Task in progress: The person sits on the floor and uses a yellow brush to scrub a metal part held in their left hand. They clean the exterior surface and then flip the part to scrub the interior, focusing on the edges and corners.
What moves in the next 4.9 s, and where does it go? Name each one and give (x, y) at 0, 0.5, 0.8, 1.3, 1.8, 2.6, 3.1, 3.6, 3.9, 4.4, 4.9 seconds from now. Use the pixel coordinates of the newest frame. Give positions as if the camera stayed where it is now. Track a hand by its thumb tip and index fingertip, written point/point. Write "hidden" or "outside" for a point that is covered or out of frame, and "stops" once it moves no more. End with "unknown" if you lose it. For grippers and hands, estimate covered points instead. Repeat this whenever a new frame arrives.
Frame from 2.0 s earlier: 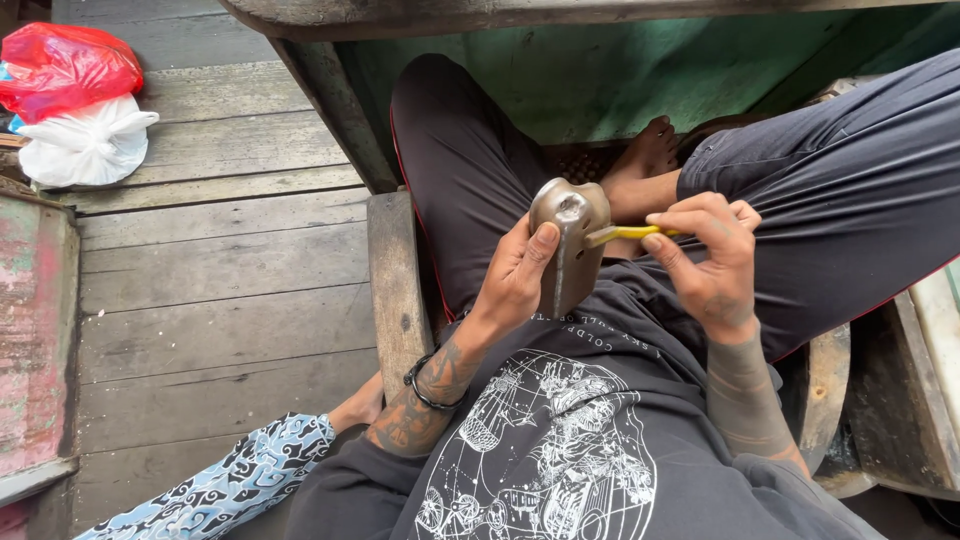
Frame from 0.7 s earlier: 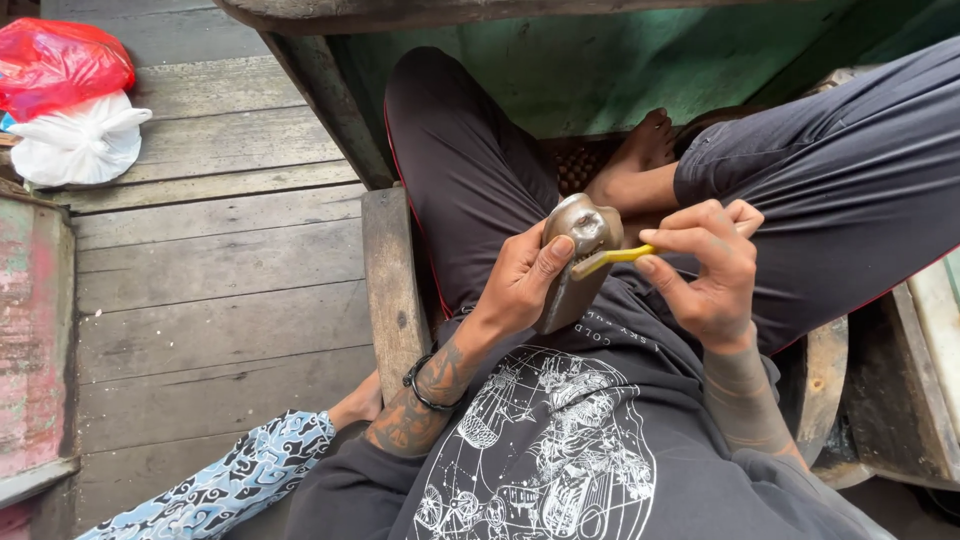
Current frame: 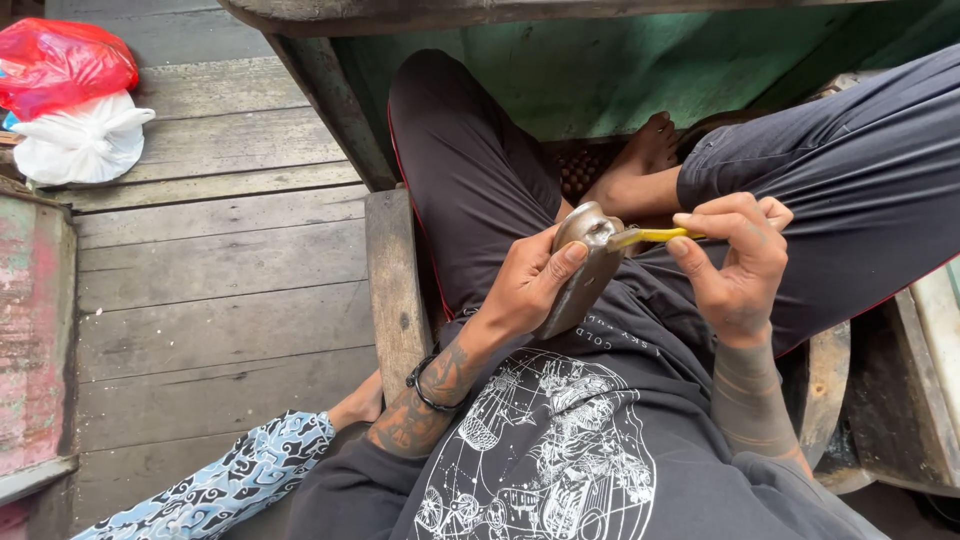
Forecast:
brown metal cover with holes: (578, 273) (578, 274) (579, 274) (579, 274) (571, 270) (563, 261) (556, 255) (545, 250) (542, 248) (528, 241) (514, 233)
yellow toothbrush: (657, 234) (642, 249) (649, 243) (628, 264) (629, 256) (624, 248) (594, 275) (616, 249) (614, 251) (605, 255) (573, 290)
left hand: (581, 245)/(608, 227) (574, 241)/(602, 237) (582, 242)/(610, 222) (560, 234)/(579, 266) (553, 226)/(572, 258) (534, 214)/(562, 247) (515, 206)/(550, 229) (488, 188)/(534, 205) (486, 192)/(528, 200) (459, 184)/(502, 191) (438, 181)/(479, 183)
right hand: (671, 238)/(678, 225) (657, 250)/(662, 236) (660, 244)/(669, 232) (635, 265)/(647, 244) (639, 256)/(650, 239) (634, 249)/(645, 232) (601, 274)/(610, 259) (625, 252)/(636, 239) (624, 253)/(636, 240) (612, 256)/(628, 246) (579, 290)/(593, 278)

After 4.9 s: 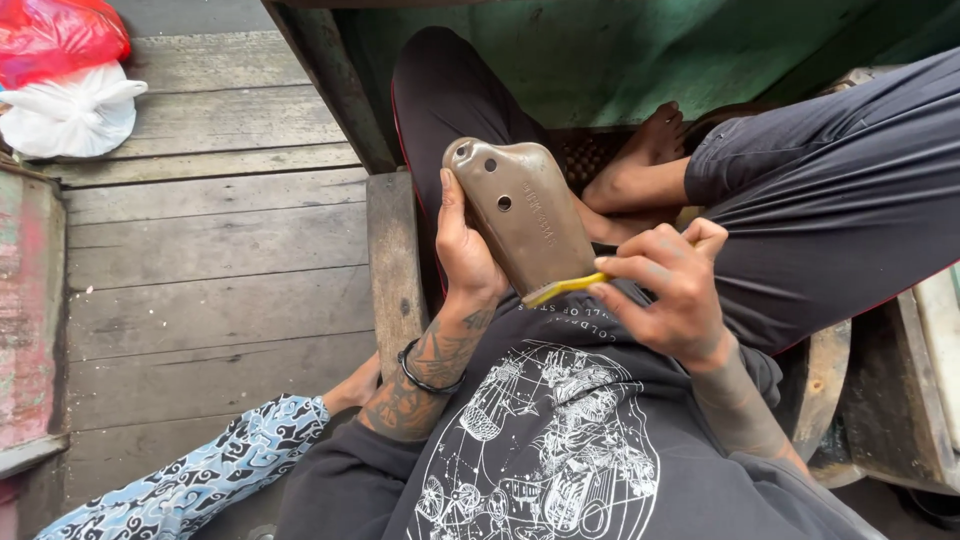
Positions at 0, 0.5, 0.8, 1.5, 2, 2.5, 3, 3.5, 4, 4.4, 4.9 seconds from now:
brown metal cover with holes: (521, 222) (509, 217) (511, 215) (536, 228) (540, 231) (544, 234) (547, 241) stops
yellow toothbrush: (579, 282) (598, 262) (594, 266) (595, 262) (579, 273) (612, 243) (591, 265) (580, 285) (611, 244) (587, 265) (607, 240)
left hand: (444, 167)/(486, 171) (432, 170)/(470, 166) (436, 168)/(472, 165) (469, 169)/(502, 175) (477, 165)/(514, 178) (485, 171)/(519, 179) (502, 169)/(535, 180) (506, 171)/(535, 179) (501, 178)/(529, 184) (504, 171)/(532, 176) (516, 167)/(548, 179)
right hand: (585, 282)/(599, 270) (604, 262)/(619, 253) (602, 268)/(617, 257) (598, 262)/(614, 254) (586, 276)/(600, 264) (621, 247)/(636, 236) (594, 268)/(609, 257) (584, 287)/(601, 277) (619, 246)/(635, 238) (592, 268)/(610, 259) (611, 243)/(628, 238)

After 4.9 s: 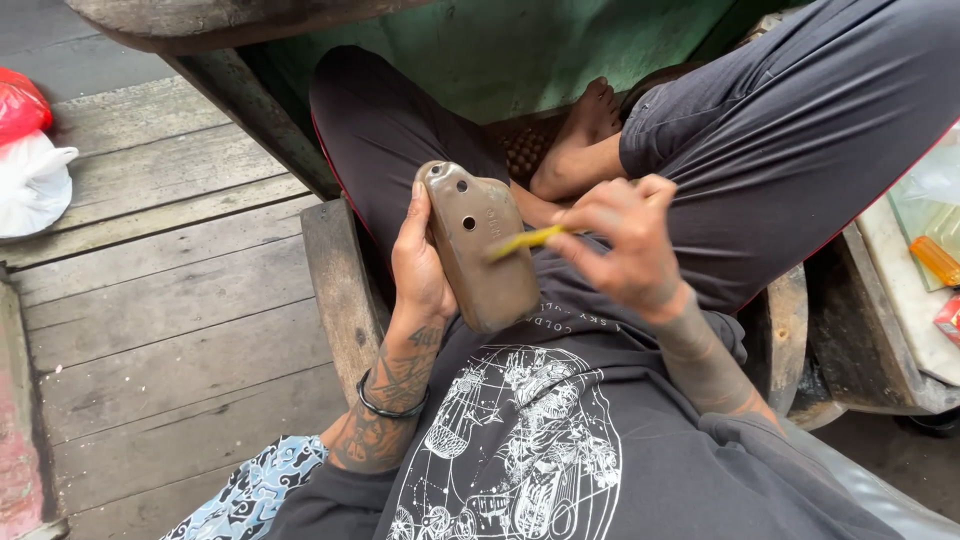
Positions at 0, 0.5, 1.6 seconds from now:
yellow toothbrush: (537, 237) (513, 288) (535, 238)
right hand: (542, 239)/(558, 231) (519, 288)/(533, 276) (542, 241)/(559, 229)

